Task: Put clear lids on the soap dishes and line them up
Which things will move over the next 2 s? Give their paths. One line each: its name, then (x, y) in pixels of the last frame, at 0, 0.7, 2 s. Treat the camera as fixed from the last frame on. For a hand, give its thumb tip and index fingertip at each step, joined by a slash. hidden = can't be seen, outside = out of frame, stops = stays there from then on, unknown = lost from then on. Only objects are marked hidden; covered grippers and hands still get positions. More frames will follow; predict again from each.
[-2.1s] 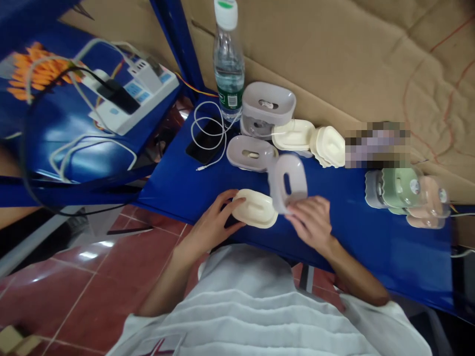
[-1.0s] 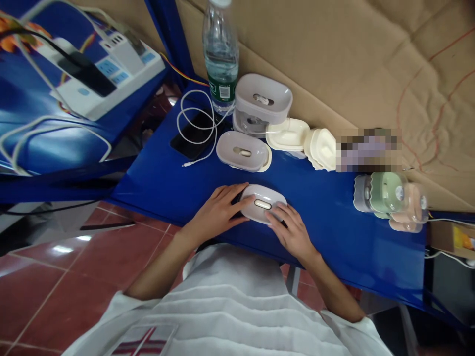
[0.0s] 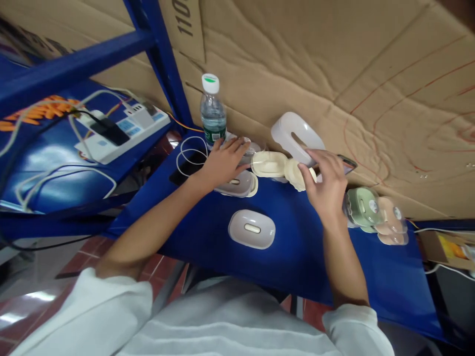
clear lid with sticker: (247, 151) (217, 214) (258, 233)
grey slotted soap dish tray: (298, 138) (252, 151) (252, 148)
left hand: (248, 163)/(253, 145) (210, 227)/(214, 221) (245, 245)/(246, 217)
right hand: (301, 166)/(304, 151) (257, 172)/(253, 155) (263, 249)/(264, 230)

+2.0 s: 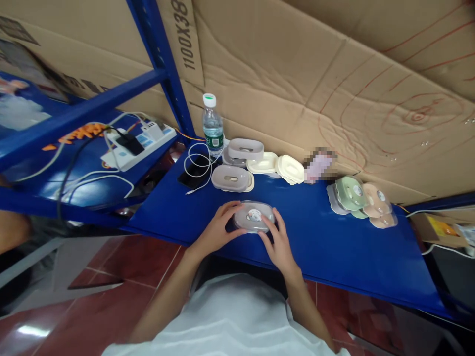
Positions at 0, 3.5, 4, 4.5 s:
grey slotted soap dish tray: (253, 219) (392, 204) stops
clear lid with sticker: (254, 215) (395, 201) stops
left hand: (245, 230)/(244, 206) (230, 171)/(232, 161) (231, 173)/(233, 161) (232, 174)/(235, 163)

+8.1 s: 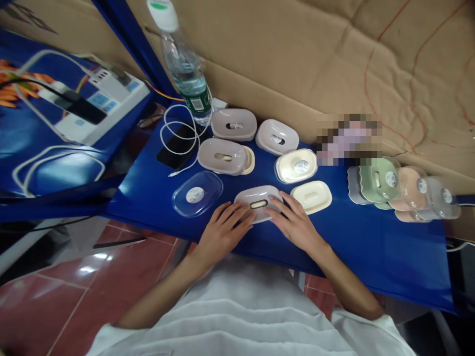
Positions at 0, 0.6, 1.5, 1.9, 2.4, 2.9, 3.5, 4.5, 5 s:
grey slotted soap dish tray: (258, 204) (251, 206) (253, 208) (295, 241) (391, 237) stops
clear lid with sticker: (197, 194) (251, 202) (254, 206) (297, 240) (395, 236) stops
cream oval soap dish base: (312, 198) (312, 198) (312, 198) (312, 198) (312, 198) (273, 205) (231, 202) (230, 196) (230, 195)
grey slotted soap dish tray: (222, 156) (222, 156) (222, 156) (222, 156) (222, 156) (222, 156) (218, 152) (227, 192) (228, 193)
left hand: (248, 224)/(257, 216) (239, 228)/(242, 206) (244, 224)/(255, 206) (240, 224)/(249, 201) (254, 224)/(263, 217) (265, 227)/(274, 214) (218, 220)/(220, 213) (210, 208)/(215, 190) (214, 211)/(216, 190)
right hand: (275, 219)/(263, 210) (267, 222)/(279, 202) (269, 220)/(260, 205) (302, 259)/(308, 242) (358, 234)/(405, 238) (294, 219)/(288, 204) (230, 179)/(222, 164) (240, 215)/(227, 208) (239, 212)/(228, 208)

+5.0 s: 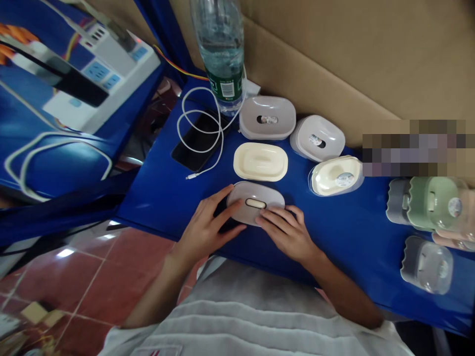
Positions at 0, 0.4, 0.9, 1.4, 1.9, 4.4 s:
cream oval soap dish base: (255, 204) (256, 208) (253, 216) (253, 216) hidden hidden
grey slotted soap dish tray: (255, 204) (256, 208) (253, 216) (253, 216) (283, 224) outside
clear lid with sticker: (338, 177) (338, 177) (339, 172) (327, 178) (283, 222) outside
cream oval soap dish base: (260, 162) (260, 162) (260, 162) (260, 162) (260, 162) (262, 186)
left hand: (238, 223)/(244, 202) (241, 225)/(242, 208) (244, 233)/(239, 221) (268, 230)/(275, 212) (271, 243)/(280, 204) (252, 204)/(255, 198)
right hand: (266, 226)/(255, 222) (280, 243)/(269, 230) (332, 197)/(335, 174) (327, 200)/(340, 169) (287, 239)/(290, 217) (401, 280)/outside

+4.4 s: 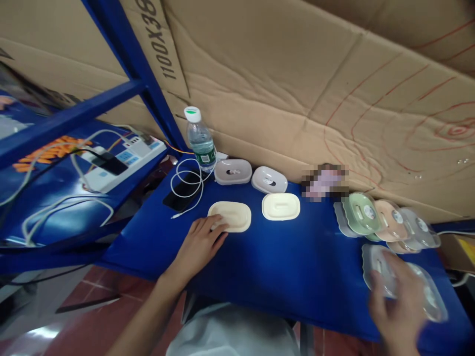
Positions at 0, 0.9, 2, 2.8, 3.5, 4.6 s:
grey slotted soap dish tray: (425, 293) (414, 288) stops
clear lid with sticker: (428, 293) (418, 289) stops
cream oval soap dish base: (281, 207) (279, 222) (257, 238) hidden hidden hidden
grey slotted soap dish tray: (269, 181) (288, 194) (260, 241) (262, 246) (271, 216) (271, 216)
clear lid with sticker: hidden (260, 189) (262, 189) (262, 243) (270, 214) (270, 214)
cream oval soap dish base: (230, 217) (223, 214) (223, 214) (223, 214) (214, 246) (214, 235)
grey slotted soap dish tray: (233, 172) (233, 172) (233, 172) (233, 172) (232, 173) (215, 234)
left hand: (223, 233)/(226, 228) (275, 259)/(280, 238) (247, 258)/(252, 237) (223, 240)/(227, 222) (203, 260)/(210, 248) (205, 255)/(210, 240)
right hand: (342, 273)/(358, 245) (286, 211)/(284, 201) (265, 206)/(267, 187) (268, 262)/(265, 240) (237, 184)/(231, 178) (223, 250)/(217, 248)

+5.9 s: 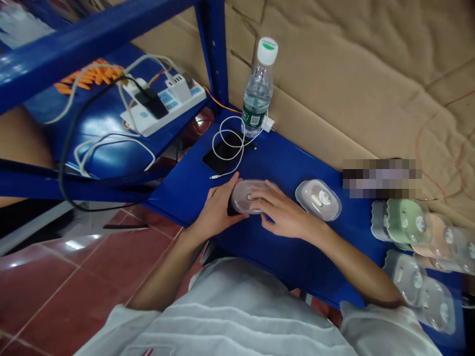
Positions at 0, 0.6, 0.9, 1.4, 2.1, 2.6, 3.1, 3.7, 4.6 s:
grey slotted soap dish tray: (318, 200) (318, 200) (318, 200) (318, 200) (319, 199) (335, 201) (316, 212) (307, 207) (319, 179)
clear lid with sticker: (321, 199) (321, 199) (321, 199) (321, 199) (323, 198) (340, 201) (321, 211) (313, 205) (326, 177)
grey slotted soap dish tray: (251, 198) (256, 202) (257, 203) (262, 207) (273, 197) (291, 190) (282, 194) (303, 164) (301, 159)
clear lid with sticker: (252, 195) (257, 199) (258, 201) (264, 206) (274, 195) (292, 187) (284, 191) (304, 159) (303, 156)
left hand: (247, 215)/(238, 173) (248, 216)/(251, 187) (249, 217)/(252, 189) (250, 220)/(256, 197) (266, 213)/(277, 196) (286, 201)/(288, 178) (279, 208)/(271, 171) (287, 190)/(292, 157) (300, 192)/(311, 176)
right hand: (265, 213)/(251, 210) (258, 219)/(243, 206) (257, 220)/(244, 203) (272, 225)/(273, 199) (312, 216)/(322, 195) (322, 214)/(336, 196) (304, 224)/(326, 202) (297, 228)/(321, 198) (399, 233)/(431, 227)

